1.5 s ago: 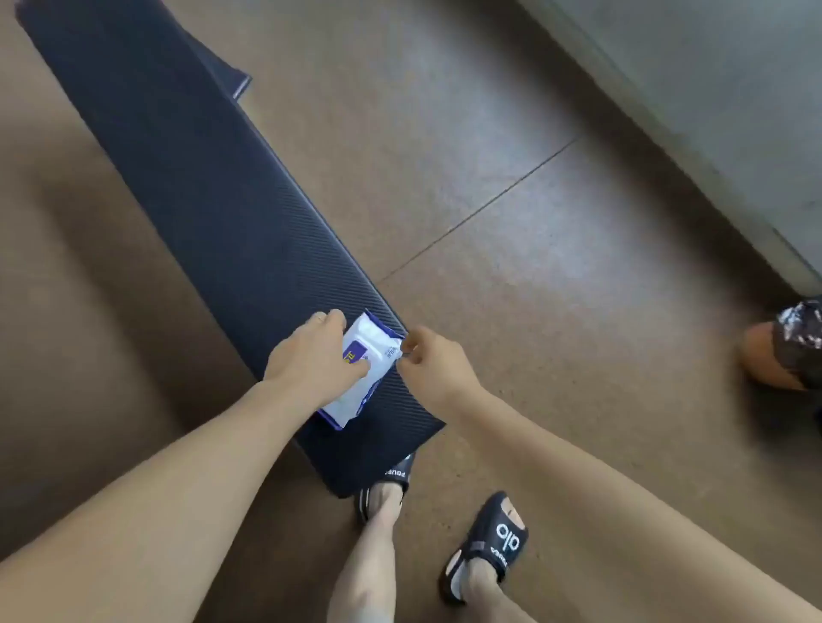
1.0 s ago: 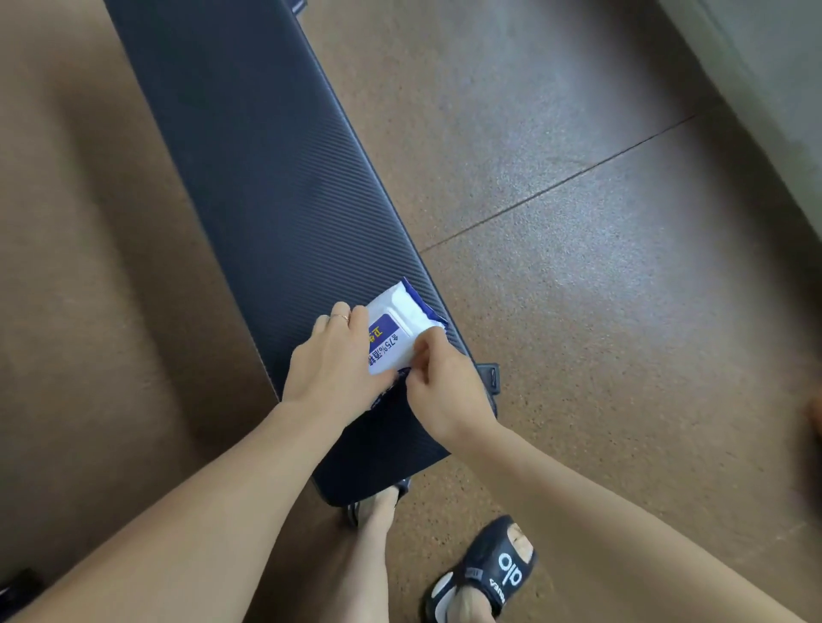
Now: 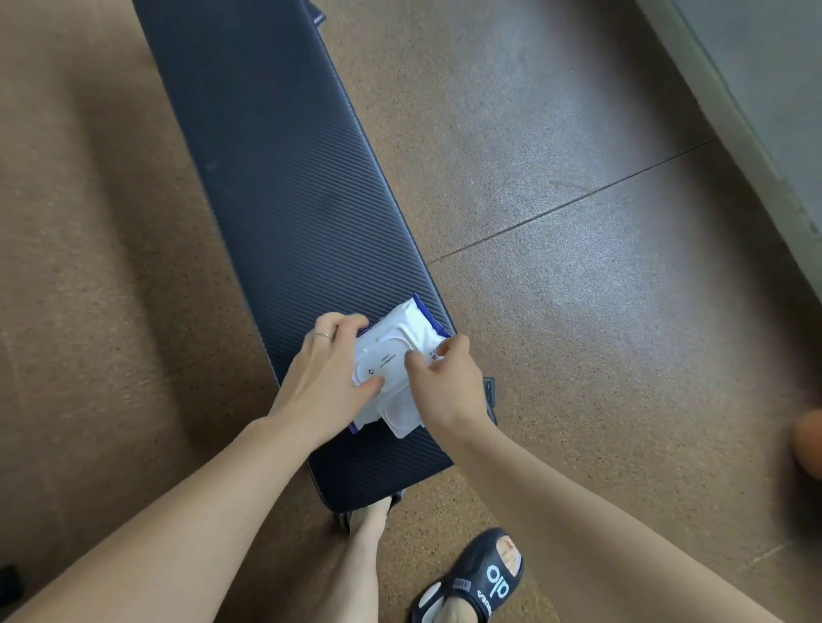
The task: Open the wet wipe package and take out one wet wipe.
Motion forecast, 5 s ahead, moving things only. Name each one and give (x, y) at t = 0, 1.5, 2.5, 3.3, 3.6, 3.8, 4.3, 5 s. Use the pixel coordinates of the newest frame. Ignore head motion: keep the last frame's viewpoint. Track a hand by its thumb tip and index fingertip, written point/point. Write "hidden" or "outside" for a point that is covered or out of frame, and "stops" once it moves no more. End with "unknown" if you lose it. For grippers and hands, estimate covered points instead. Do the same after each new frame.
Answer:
white and blue wet wipe package: (392, 361) (386, 330) stops
left hand: (381, 374)/(370, 322) (416, 320)/(392, 335) (419, 330)/(381, 342) (394, 328)/(379, 340) (413, 330)/(378, 338) (408, 327)/(384, 335) (409, 328)/(392, 343) (420, 325)/(385, 340)
right hand: (413, 349)/(432, 348) (435, 345)/(414, 334) (437, 359)/(414, 338) (436, 355)/(416, 341) (432, 356)/(416, 343) (431, 357)/(416, 343) (432, 357)/(411, 346) (439, 359)/(417, 338)

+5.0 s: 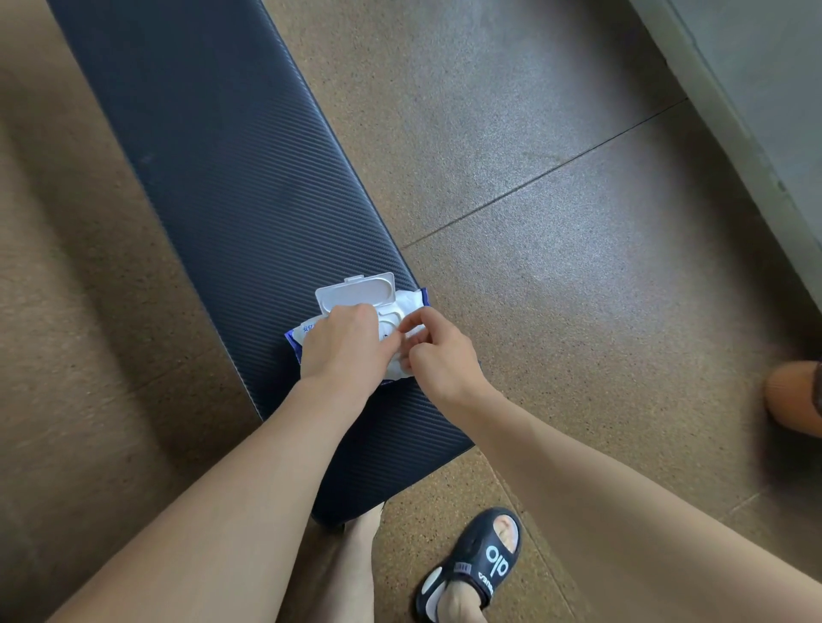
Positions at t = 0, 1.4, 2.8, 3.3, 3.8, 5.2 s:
white and blue wet wipe package: (365, 333) (346, 344) (340, 348) (348, 350) (356, 352) (374, 333)
white wet wipe: hidden hidden hidden hidden (432, 309) (529, 335)
left hand: (401, 322)/(364, 342) (323, 347)/(327, 370) (328, 343)/(327, 365) (329, 340)/(327, 362) (336, 334)/(331, 358) (524, 297)/(503, 282)
right hand: (424, 357)/(399, 337) (378, 363)/(378, 361) (364, 344)/(357, 335) (367, 349)/(375, 327) (461, 293)/(458, 297) (533, 308)/(519, 297)

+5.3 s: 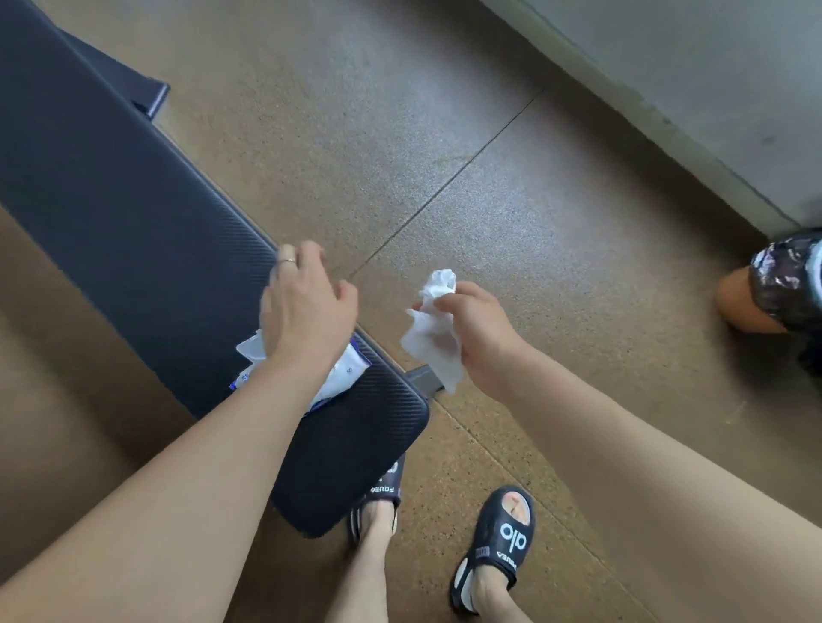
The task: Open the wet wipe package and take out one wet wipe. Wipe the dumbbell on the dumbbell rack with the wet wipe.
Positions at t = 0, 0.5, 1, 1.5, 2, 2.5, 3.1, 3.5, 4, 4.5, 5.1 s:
white and blue wet wipe package: (312, 370) (294, 360) (329, 386) hidden hidden hidden hidden hidden hidden hidden hidden
white wet wipe: (435, 330) (361, 343) (417, 327) outside outside outside hidden hidden hidden outside hidden
left hand: (346, 280)/(326, 260) (319, 360)/(318, 375) (406, 317)/(399, 320) outside outside outside unknown
right hand: (430, 306)/(422, 297) (348, 337)/(357, 335) (419, 303)/(417, 297) outside outside outside unknown

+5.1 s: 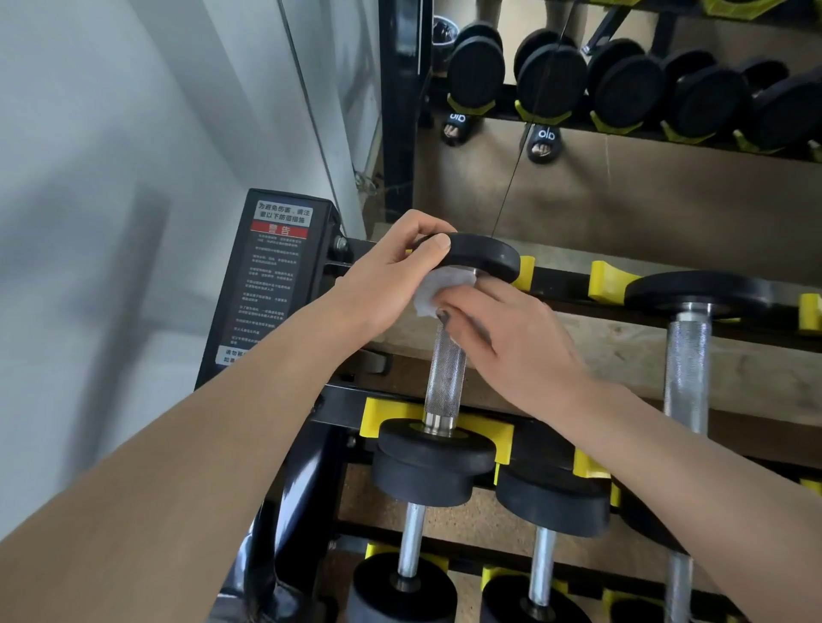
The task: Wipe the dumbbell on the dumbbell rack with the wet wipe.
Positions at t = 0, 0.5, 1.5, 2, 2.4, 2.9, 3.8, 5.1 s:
white wet wipe: (439, 289) (434, 324) (433, 315) (432, 311) (452, 306) (472, 299) (467, 280) (471, 330)
left hand: (444, 238)/(461, 240) (445, 238)/(461, 240) (443, 241)/(458, 242) (442, 241)/(456, 240) (421, 247)/(401, 262) (462, 278)/(444, 309) (464, 281)/(446, 298) (465, 322)/(440, 327)
right hand: (450, 311)/(434, 302) (445, 350)/(422, 341) (431, 294)/(444, 303) (434, 302)/(449, 316) (467, 275)/(460, 309) (501, 280)/(469, 301) (484, 291)/(434, 296) (483, 290)/(436, 292)

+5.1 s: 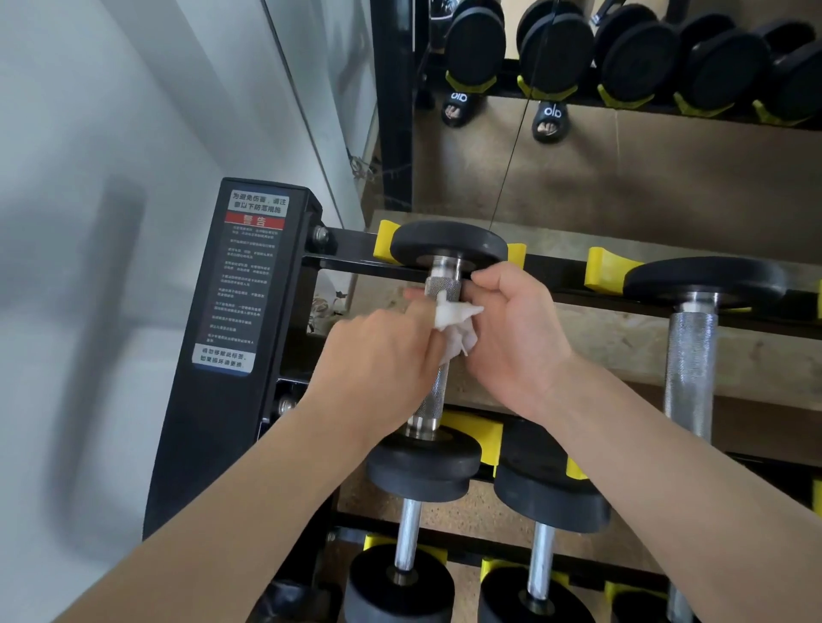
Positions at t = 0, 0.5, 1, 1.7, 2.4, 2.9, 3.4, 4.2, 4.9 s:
white wet wipe: (455, 325) (435, 324) (450, 301) (433, 330) (442, 315) (417, 378) (412, 393) (417, 326) (416, 366)
left hand: (445, 317)/(423, 322) (430, 324)/(410, 347) (390, 268)/(413, 289) (448, 207)/(423, 249) (448, 207)/(429, 250) (445, 207)/(426, 250) stops
right hand: (467, 281)/(418, 285) (431, 329)/(426, 303) (476, 303)/(462, 286) (446, 362)/(434, 346) (443, 320)/(416, 293) (421, 362)/(400, 364) (411, 403)/(402, 411) (418, 335)/(402, 334) (418, 366)/(400, 368)

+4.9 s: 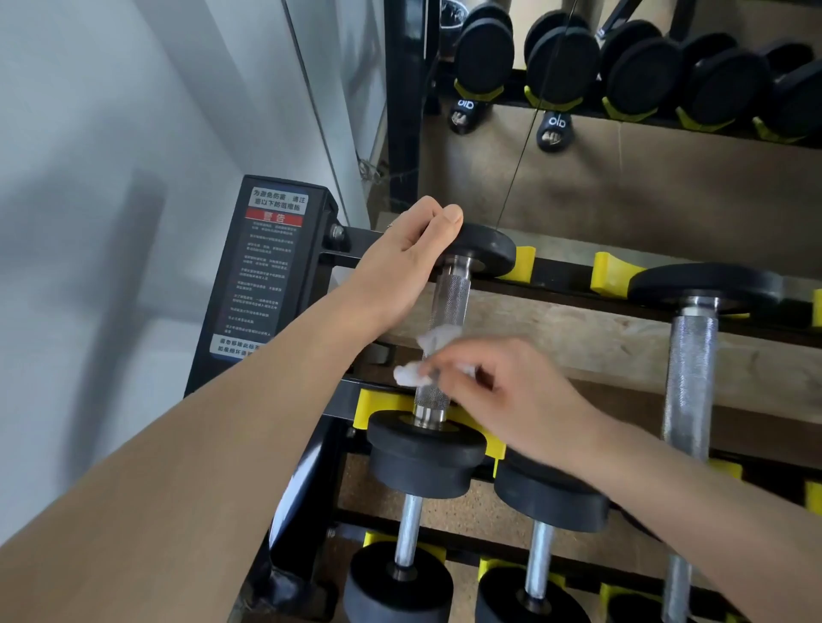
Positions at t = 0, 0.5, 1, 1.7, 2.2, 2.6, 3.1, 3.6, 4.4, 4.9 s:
white wet wipe: (430, 358) (433, 328) (446, 288) (458, 297) (453, 296) (450, 281) (442, 306) (421, 306) (411, 393) (416, 371)
small black dumbbell with chrome handle: (443, 344) (443, 344) (443, 344) (441, 341) (427, 339) (427, 339) (429, 340) (429, 341) (433, 335) (434, 337)
left hand: (458, 205)/(440, 246) (456, 206)/(438, 248) (456, 204)/(436, 247) (507, 225)/(456, 243) (474, 214)/(434, 242) (474, 214)/(431, 244) (477, 214)/(431, 242) (477, 212)/(434, 240) (482, 213)/(438, 242) (485, 214)/(438, 245)
right hand: (432, 359)/(414, 361) (457, 320)/(433, 318) (467, 288)/(441, 289) (483, 295)/(469, 284) (450, 318)/(454, 333) (449, 281)/(454, 292) (430, 294)/(437, 302) (444, 305)/(435, 305) (438, 377)/(425, 389) (440, 340)/(428, 352)

